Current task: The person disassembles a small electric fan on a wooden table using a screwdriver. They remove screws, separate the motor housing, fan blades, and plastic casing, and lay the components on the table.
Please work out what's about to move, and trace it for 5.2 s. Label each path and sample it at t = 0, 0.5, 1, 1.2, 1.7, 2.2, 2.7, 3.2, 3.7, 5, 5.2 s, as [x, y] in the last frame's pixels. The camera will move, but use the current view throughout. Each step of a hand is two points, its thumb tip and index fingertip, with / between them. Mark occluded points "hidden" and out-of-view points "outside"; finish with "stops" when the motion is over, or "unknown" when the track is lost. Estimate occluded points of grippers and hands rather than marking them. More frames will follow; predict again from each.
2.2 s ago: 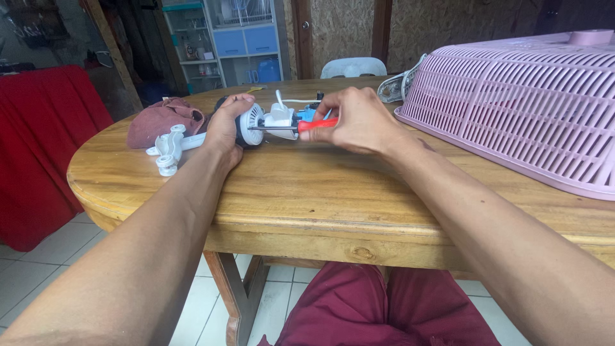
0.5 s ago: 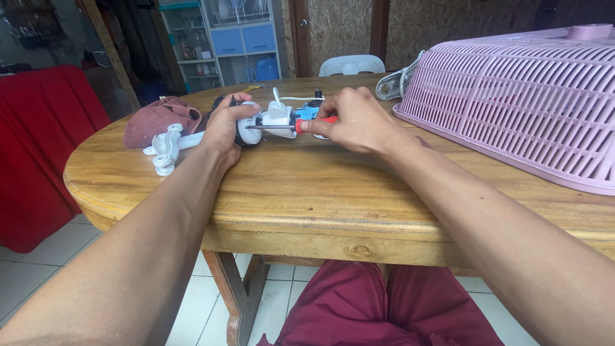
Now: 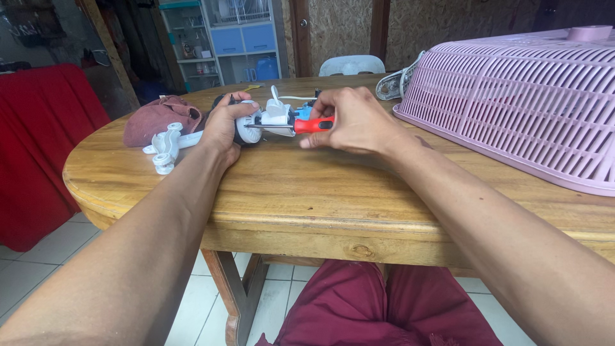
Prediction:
right hand: [306, 149]/[322, 124] [305, 148]/[317, 118] [306, 145]/[318, 124] [303, 135]/[320, 127] [304, 149]/[315, 118] [309, 147]/[318, 126] [307, 144]/[319, 122] [310, 138]/[320, 129] [313, 137]/[329, 138] [306, 144]/[314, 129] [302, 149]/[310, 127]

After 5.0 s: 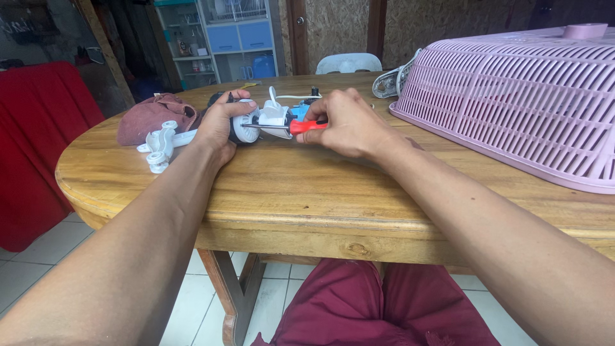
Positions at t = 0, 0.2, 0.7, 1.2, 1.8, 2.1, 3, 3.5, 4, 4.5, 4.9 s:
right hand: [303, 142]/[310, 128] [299, 147]/[307, 125] [306, 148]/[312, 122] [304, 149]/[311, 122] [307, 139]/[316, 127] [300, 144]/[310, 126] [298, 145]/[319, 133] [297, 143]/[313, 134] [295, 138]/[312, 140] [295, 140]/[308, 126] [295, 138]/[309, 137]

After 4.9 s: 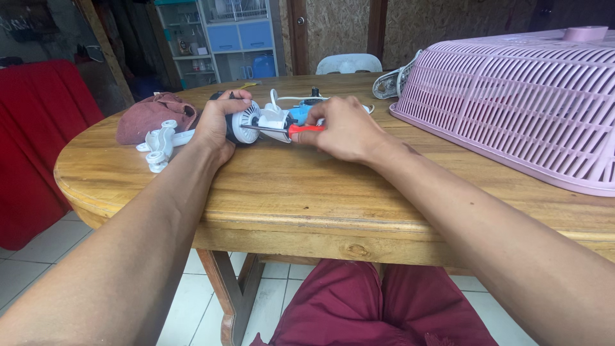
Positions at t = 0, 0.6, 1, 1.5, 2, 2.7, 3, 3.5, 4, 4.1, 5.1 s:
white and black fan motor housing: [245, 122] [247, 122] [246, 122] [245, 122] [247, 121] [245, 119] [245, 116] [247, 113] [246, 111] [247, 117] [246, 110]
left hand: [248, 102]/[245, 96] [251, 104]/[248, 98] [249, 102]/[247, 96] [248, 103]/[245, 97] [250, 102]/[246, 99] [245, 98]/[242, 92] [247, 96]/[242, 91] [243, 92]/[245, 84] [222, 86]/[248, 83] [227, 89]/[249, 90] [219, 85]/[239, 83]
right hand: [294, 138]/[309, 137] [289, 136]/[314, 153] [294, 141]/[309, 129] [291, 146]/[309, 134] [289, 142]/[306, 155] [286, 144]/[306, 141] [285, 140]/[307, 153] [289, 140]/[309, 158] [294, 140]/[315, 135] [294, 145]/[311, 140] [293, 136]/[315, 134]

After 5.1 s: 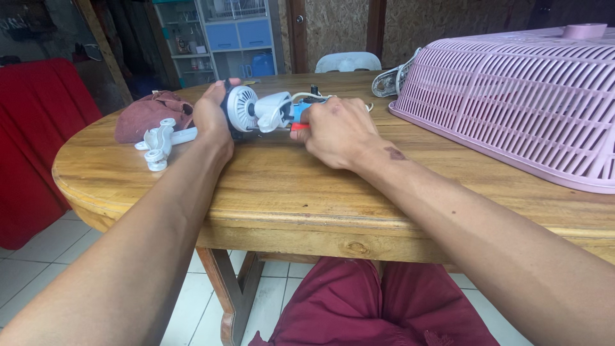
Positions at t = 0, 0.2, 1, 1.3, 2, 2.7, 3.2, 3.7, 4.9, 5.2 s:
white and black fan motor housing: [245, 109] [240, 106] [221, 113] [219, 113] [219, 113] [226, 113] [226, 110] [227, 109] [232, 110] [233, 109]
red-handled screwdriver: [299, 127] [299, 123] [289, 137] [349, 140] stops
small silver screw: hidden hidden [258, 138] [258, 138] [266, 137] [273, 136] hidden hidden hidden hidden
left hand: [218, 83]/[237, 82] [213, 82]/[231, 80] [190, 115]/[215, 103] [192, 116]/[216, 102] [188, 115]/[214, 104] [194, 104]/[222, 99] [195, 104]/[222, 97] [197, 105]/[227, 94] [199, 94]/[222, 90] [209, 100]/[227, 93]
right hand: [291, 134]/[313, 133] [294, 133]/[310, 130] [297, 132]/[292, 129] [269, 133]/[266, 131] [269, 131]/[262, 126] [279, 134]/[274, 127] [277, 140]/[272, 137] [270, 140]/[262, 142] [260, 135]/[260, 133] [249, 111]/[248, 109]

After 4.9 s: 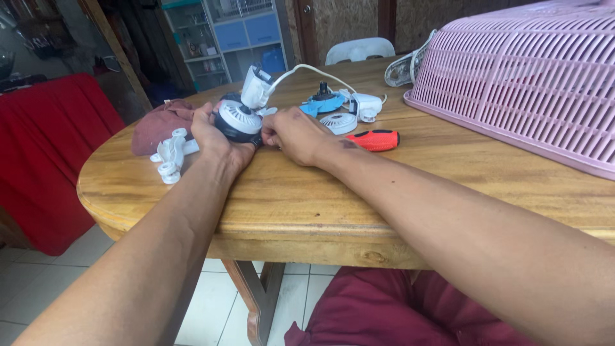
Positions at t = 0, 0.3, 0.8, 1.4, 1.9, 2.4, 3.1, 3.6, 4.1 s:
white and black fan motor housing: [240, 115] [241, 114] [261, 114] [259, 114] [254, 114] [251, 112] stops
red-handled screwdriver: [360, 141] [360, 141] [360, 141] [360, 141] [360, 141] [360, 141] [324, 119] [312, 121] [309, 125]
left hand: [206, 102]/[228, 95] [216, 108]/[233, 99] [257, 118]/[258, 106] [258, 125]/[253, 101] [248, 123]/[256, 111] [236, 114]/[247, 100] [233, 90]/[245, 91] stops
right hand: [269, 140]/[269, 137] [255, 117]/[254, 115] [267, 104]/[268, 106] [265, 116]/[269, 112] [263, 116]/[265, 114] [288, 116]/[288, 112] [331, 125]/[341, 107] [311, 126]/[323, 107] [308, 131]/[320, 111]

